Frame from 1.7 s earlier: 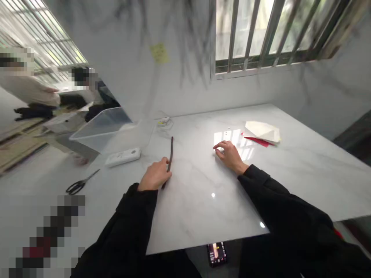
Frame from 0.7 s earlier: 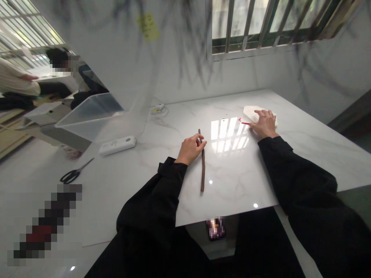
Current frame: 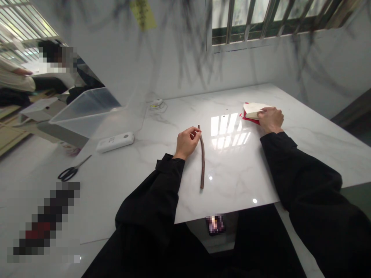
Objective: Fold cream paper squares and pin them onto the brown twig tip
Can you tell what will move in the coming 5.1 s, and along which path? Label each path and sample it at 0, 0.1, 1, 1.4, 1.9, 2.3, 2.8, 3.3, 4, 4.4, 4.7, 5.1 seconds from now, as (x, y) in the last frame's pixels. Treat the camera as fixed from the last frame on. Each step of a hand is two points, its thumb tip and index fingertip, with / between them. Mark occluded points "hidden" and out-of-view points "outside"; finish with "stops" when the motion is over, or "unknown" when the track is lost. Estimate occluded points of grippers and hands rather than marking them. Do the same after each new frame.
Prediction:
cream paper square: (256, 110) (256, 110) (193, 125) (197, 124) (195, 128) (192, 130) (198, 133) (197, 137) (202, 134) (207, 127) (206, 125) (203, 128)
left hand: (199, 133)/(201, 134) (199, 133)/(201, 134) (193, 129)/(182, 122) (183, 123)/(186, 123) (188, 129)/(187, 127) (194, 134)/(176, 122) (197, 134)/(196, 131) (199, 136)/(196, 134) (196, 131)/(193, 128) (202, 140)/(200, 133) (204, 137)/(200, 136) (203, 136)/(191, 122)
right hand: (261, 113)/(261, 111) (264, 107)/(262, 105) (205, 128)/(212, 126) (207, 129)/(212, 126) (202, 133)/(209, 132) (203, 126)/(205, 132) (201, 133)/(199, 135) (201, 136)/(200, 137) (201, 135)/(202, 138) (206, 126)/(207, 129) (204, 130)/(204, 134) (201, 135)/(203, 137)

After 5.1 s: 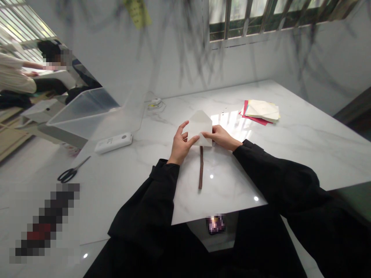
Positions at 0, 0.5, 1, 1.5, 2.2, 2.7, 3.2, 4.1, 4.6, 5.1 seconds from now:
cream paper square: (201, 128) (193, 126) (193, 126) (199, 128) (199, 130) (200, 127) (198, 132) (196, 133) stops
left hand: (201, 136)/(189, 121) (195, 132)/(190, 129) (195, 133)/(192, 129) (198, 135)/(193, 131) (200, 135)/(195, 130) (198, 134)/(191, 128) (197, 136)/(190, 129) (197, 133)/(191, 127) (197, 133)/(193, 127) (194, 132)/(190, 129)
right hand: (199, 134)/(201, 137) (197, 139)/(203, 141) (198, 133)/(206, 140) (200, 130)/(204, 136) (199, 132)/(203, 137) (198, 132)/(204, 136) (206, 119)/(204, 129) (200, 132)/(203, 137) (199, 131)/(205, 136) (222, 116)/(224, 115)

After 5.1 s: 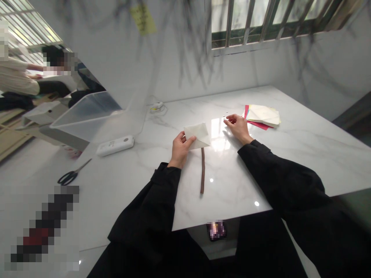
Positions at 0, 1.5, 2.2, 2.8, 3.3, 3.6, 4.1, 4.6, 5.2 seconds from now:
cream paper square: (197, 136) (199, 138) (199, 138) (199, 137) (199, 137) (197, 135) (182, 132) (186, 133) (191, 134)
small pin: hidden (202, 136) (205, 127) (211, 130) (210, 130) (210, 132) (204, 134) (204, 134) (207, 133)
left hand: (197, 136)/(192, 132) (200, 138)/(195, 133) (201, 138)/(197, 132) (200, 138)/(197, 133) (200, 138)/(196, 132) (197, 137)/(192, 132) (183, 133)/(178, 131) (187, 134)/(182, 130) (191, 136)/(187, 131)
right hand: (224, 120)/(225, 119) (201, 139)/(202, 140) (205, 129)/(206, 131) (210, 125)/(213, 128) (208, 128)/(210, 129) (209, 130)/(210, 130) (207, 137)/(206, 133) (206, 134)/(206, 135) (205, 132)/(206, 132)

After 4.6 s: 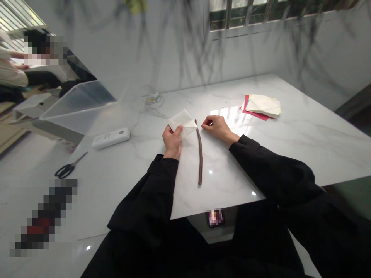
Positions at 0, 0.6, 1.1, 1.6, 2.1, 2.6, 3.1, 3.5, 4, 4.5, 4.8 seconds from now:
cream paper square: (183, 124) (188, 126) (190, 126) (191, 126) (193, 128) (194, 128) (196, 129) (196, 129) stops
small pin: (201, 126) (204, 125) (204, 123) (207, 121) (200, 131) (199, 133) (199, 132) (199, 131) (199, 130) hidden hidden
left hand: (183, 126)/(178, 122) (188, 128)/(184, 123) (190, 125)/(186, 123) (191, 127)/(188, 124) (196, 129)/(193, 124) (198, 129)/(195, 126) (200, 130)/(197, 125) (201, 130)/(198, 126) stops
right hand: (203, 126)/(203, 127) (203, 124)/(204, 123) (203, 121)/(205, 122) (207, 122)/(208, 124) (200, 132)/(201, 133) (198, 133)/(200, 134) (198, 131)/(199, 133) (198, 131)/(200, 132) (198, 131)/(200, 131) (198, 129)/(200, 122) (200, 129)/(204, 109)

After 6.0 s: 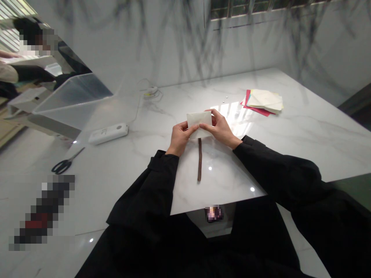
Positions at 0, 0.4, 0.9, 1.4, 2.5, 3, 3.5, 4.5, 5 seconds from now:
brown twig: (200, 148) (200, 148) (200, 148) (200, 148) (194, 151) (182, 148) (181, 147) (177, 127) (184, 142)
cream paper square: (199, 124) (199, 124) (200, 125) (200, 125) (211, 115) (211, 119) (212, 118) (221, 104) (214, 112)
left hand: (200, 125)/(199, 122) (201, 125)/(199, 123) (201, 125)/(199, 123) (201, 126)/(199, 123) (195, 127)/(194, 117) (198, 124)/(199, 122) (195, 123)/(196, 117) (167, 102)/(165, 100) (185, 109)/(189, 109)
right hand: (198, 125)/(204, 115) (197, 125)/(203, 119) (198, 125)/(201, 121) (198, 125)/(200, 122) (212, 115)/(209, 116) (209, 118)/(209, 118) (209, 119)/(210, 119) (220, 104)/(220, 101) (214, 113)/(211, 111)

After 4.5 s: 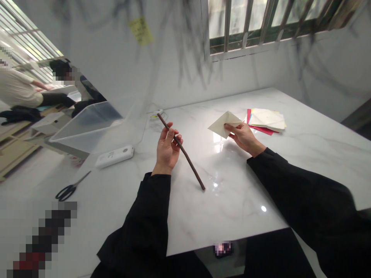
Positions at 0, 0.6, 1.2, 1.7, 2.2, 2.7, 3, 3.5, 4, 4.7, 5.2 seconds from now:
brown twig: (183, 151) (190, 166) (194, 174) (198, 177) (208, 168) (206, 169) (201, 154) (188, 154) (190, 168) (212, 175) (210, 191)
cream paper square: (225, 125) (219, 134) (216, 137) (220, 128) (226, 122) (228, 120) (232, 116) (232, 116) (221, 130) (221, 132) (221, 139)
left hand: (173, 128)/(172, 124) (190, 132)/(194, 132) (200, 139)/(201, 136) (192, 156)/(206, 153) (192, 163)/(192, 162) (217, 173)/(218, 170) (209, 153)/(208, 154) (190, 136)/(178, 119) (205, 143)/(204, 140) (206, 148)/(200, 129) (211, 153)/(211, 134)
right hand: (224, 126)/(224, 122) (219, 136)/(216, 132) (215, 140)/(215, 137) (221, 130)/(219, 126) (226, 124)/(226, 120) (227, 122)/(227, 119) (231, 118)/(231, 116) (232, 118)/(232, 116) (222, 131)/(218, 131) (222, 133)/(218, 133) (220, 140)/(217, 138)

